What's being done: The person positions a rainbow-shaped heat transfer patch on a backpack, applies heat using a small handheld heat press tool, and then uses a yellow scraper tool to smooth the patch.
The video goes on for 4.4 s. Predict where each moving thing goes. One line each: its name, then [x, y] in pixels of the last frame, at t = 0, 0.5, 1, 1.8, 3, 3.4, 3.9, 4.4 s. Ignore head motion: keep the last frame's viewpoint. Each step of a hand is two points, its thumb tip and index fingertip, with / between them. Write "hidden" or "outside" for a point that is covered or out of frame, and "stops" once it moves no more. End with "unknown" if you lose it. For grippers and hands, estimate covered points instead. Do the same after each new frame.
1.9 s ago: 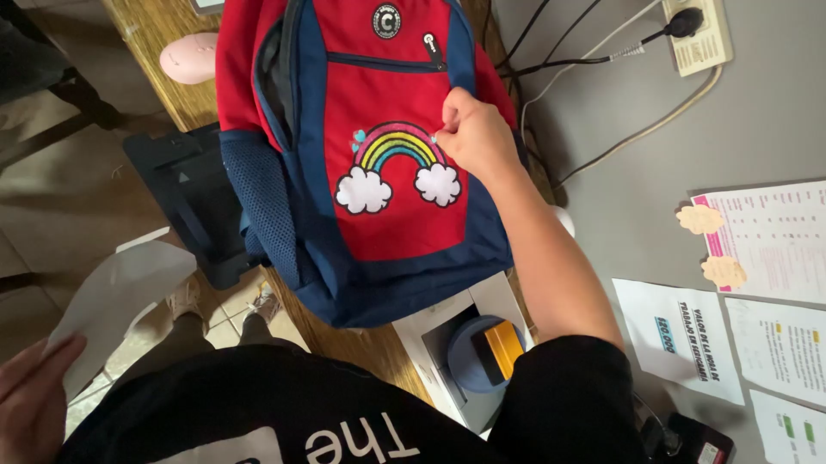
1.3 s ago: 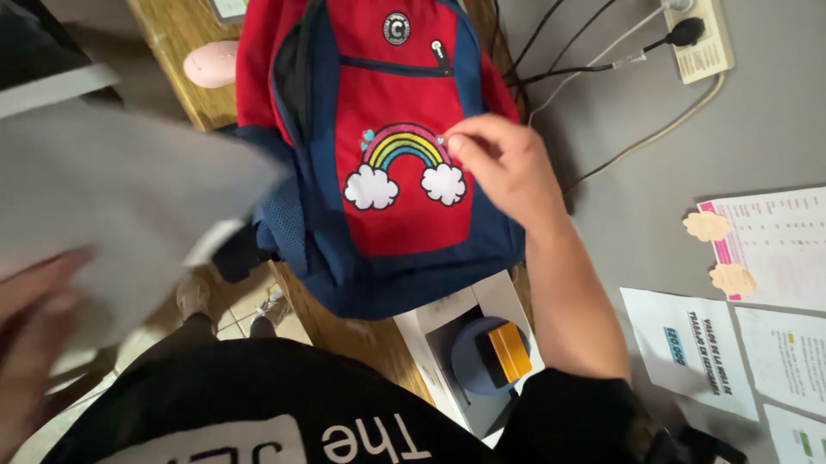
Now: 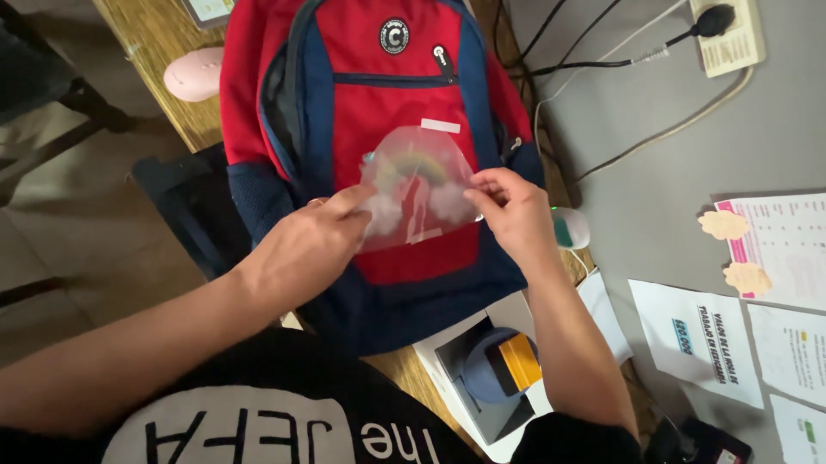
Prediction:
clear plastic transfer sheet: [416, 184] [412, 181] [412, 178] [411, 170] [408, 169] [407, 168] [411, 167] [403, 165]
white and teal mini heat press: [569, 228] [569, 228] [569, 228] [569, 228] [569, 228] [569, 228] [579, 220] [540, 176]
left hand: [353, 225]/[357, 229] [361, 227]/[357, 236] [358, 224]/[354, 233] [358, 211]/[360, 217] [359, 221]/[364, 205] [369, 219]/[363, 221] [364, 210]/[359, 211] [353, 206]/[354, 204]
right hand: [466, 193]/[471, 182] [462, 186]/[469, 176] [461, 182]/[469, 171] [459, 175]/[468, 163] [530, 399]/[549, 352] [571, 260]/[594, 245] [573, 224]/[595, 213] [527, 182]/[571, 150]

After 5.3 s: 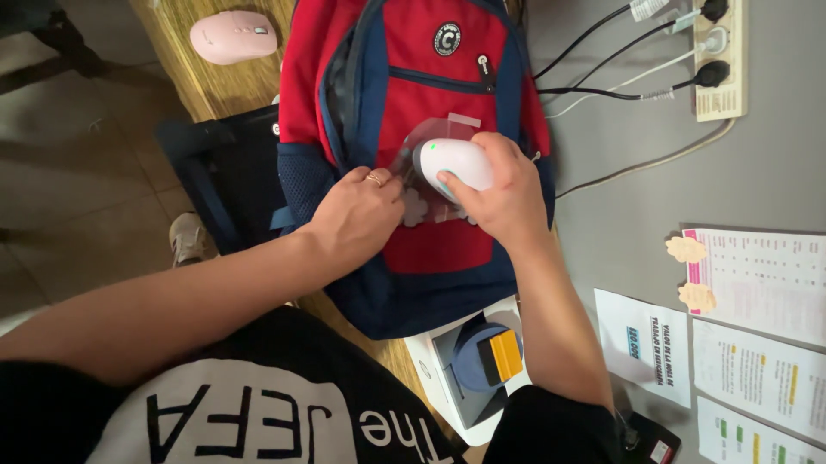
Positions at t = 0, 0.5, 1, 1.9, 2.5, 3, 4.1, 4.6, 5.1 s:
white and teal mini heat press: [453, 168] [442, 164] [438, 165] [437, 169] [436, 173] [436, 163] [436, 162] [434, 169] [434, 172]
right hand: [442, 176]/[472, 140] [429, 175]/[457, 138] [425, 177]/[451, 137] [424, 183]/[447, 141] [425, 187]/[445, 145] [426, 173]/[451, 134] [427, 174]/[451, 134] [423, 187]/[445, 145] [424, 191]/[442, 148]

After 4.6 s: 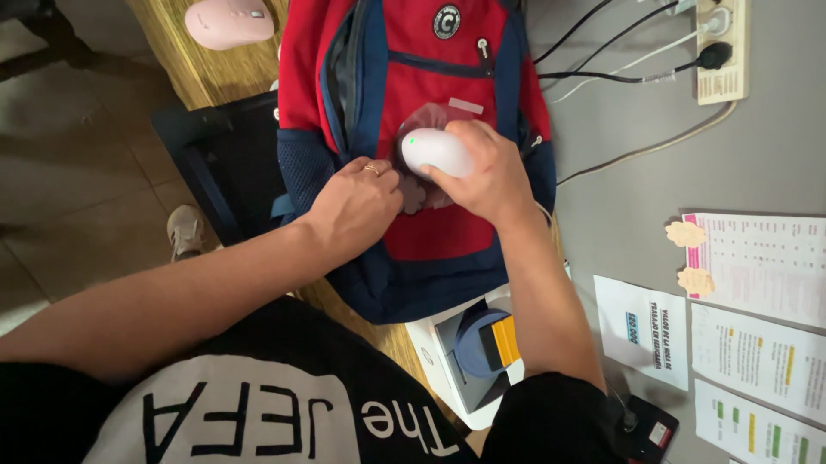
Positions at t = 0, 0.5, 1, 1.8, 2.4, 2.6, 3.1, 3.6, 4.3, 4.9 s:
clear plastic transfer sheet: [421, 180] [420, 183] [419, 178] [423, 171] [443, 157] [441, 159] [438, 157] [440, 160] [449, 161] [437, 149]
white and teal mini heat press: [435, 153] [435, 157] [436, 148] [444, 139] [541, 184] [509, 179] [490, 168] [488, 164] [553, 159] [474, 158]
left hand: [402, 197]/[391, 205] [401, 194]/[391, 201] [402, 195]/[393, 203] [402, 195]/[391, 202] [401, 203]/[394, 208] [392, 208]/[391, 209] [392, 209]/[390, 215] [398, 214]/[396, 218] [398, 217]/[397, 219] [396, 209]/[399, 206]
right hand: [424, 172]/[445, 129] [425, 176]/[442, 133] [427, 161]/[451, 122] [431, 149]/[458, 109] [535, 165]/[572, 165] [502, 159]/[539, 163] [487, 149]/[519, 155] [485, 145]/[517, 150] [555, 135]/[591, 146] [488, 125]/[510, 156]

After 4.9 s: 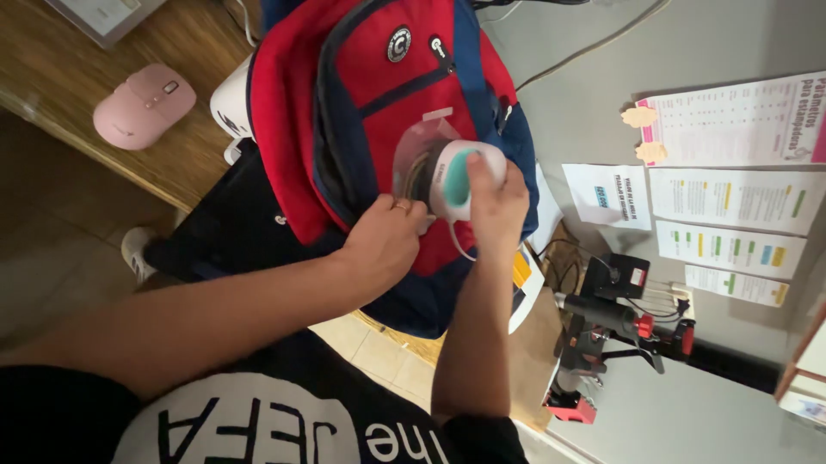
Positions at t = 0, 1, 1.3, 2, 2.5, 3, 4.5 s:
clear plastic transfer sheet: [419, 165] [422, 142] [423, 138] [422, 148] [422, 144] [423, 139] [425, 147]
left hand: [406, 238]/[405, 231] [401, 245]/[397, 244] [399, 242]/[395, 241] [396, 255]/[394, 248] [401, 245]/[395, 243] [399, 243]/[394, 242] [400, 250]/[396, 246]

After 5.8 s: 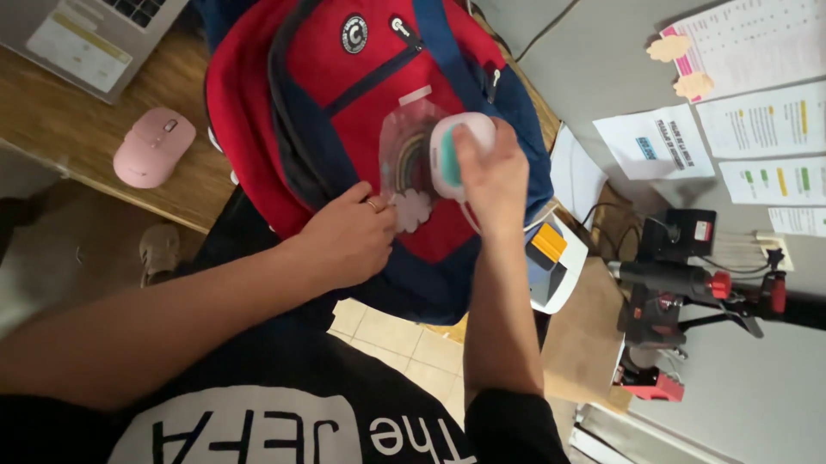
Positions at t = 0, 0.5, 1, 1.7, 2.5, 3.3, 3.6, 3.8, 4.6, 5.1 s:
white and teal mini heat press: [461, 155] [428, 165] [423, 163] [420, 165] [424, 172] [634, 222] [729, 245] [704, 212] [537, 121] [536, 120]
left hand: [401, 245]/[386, 233] [399, 248]/[388, 235] [397, 250]/[386, 235] [393, 250]/[384, 248] [391, 250]/[382, 251] [398, 261]/[378, 265] [400, 268]/[391, 268] [396, 264]/[395, 255] [402, 220]/[384, 219] [395, 212]/[387, 222]
right hand: [460, 128]/[486, 123] [419, 146]/[444, 127] [412, 143]/[440, 123] [413, 141]/[440, 121] [414, 143]/[443, 130] [641, 203]/[653, 185] [711, 231]/[760, 221] [677, 202]/[727, 191] [530, 116]/[530, 94] [520, 114]/[536, 77]

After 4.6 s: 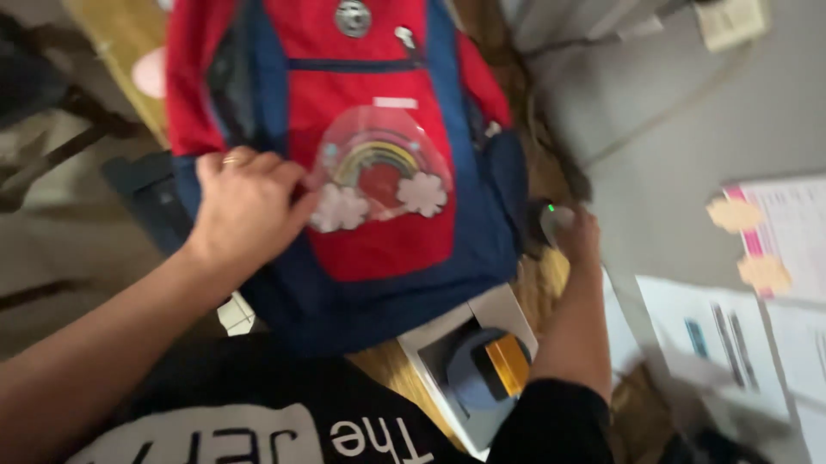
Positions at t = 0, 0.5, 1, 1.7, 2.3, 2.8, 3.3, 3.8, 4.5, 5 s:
clear plastic transfer sheet: [377, 165] [373, 161] [385, 168] [393, 176] [386, 135] [197, 261] [254, 322] stops
white and teal mini heat press: [555, 223] [556, 222] [536, 230] stops
left hand: [316, 196]/[298, 185] [306, 176]/[293, 183] [326, 199]/[320, 205] [339, 224]/[337, 225] [270, 192]/[269, 180] [51, 189]/[56, 182] [263, 228]/[290, 215] [258, 225]/[289, 215] [254, 226]/[287, 217] [251, 225]/[286, 217]
right hand: [560, 228]/[568, 206] [550, 222]/[580, 193] [571, 200]/[607, 166] [423, 137]/[419, 112] [521, 153]/[530, 131] [402, 161]/[400, 137] [305, 156]/[292, 150] [300, 158]/[294, 161] [301, 162]/[299, 166] [302, 163]/[298, 167]

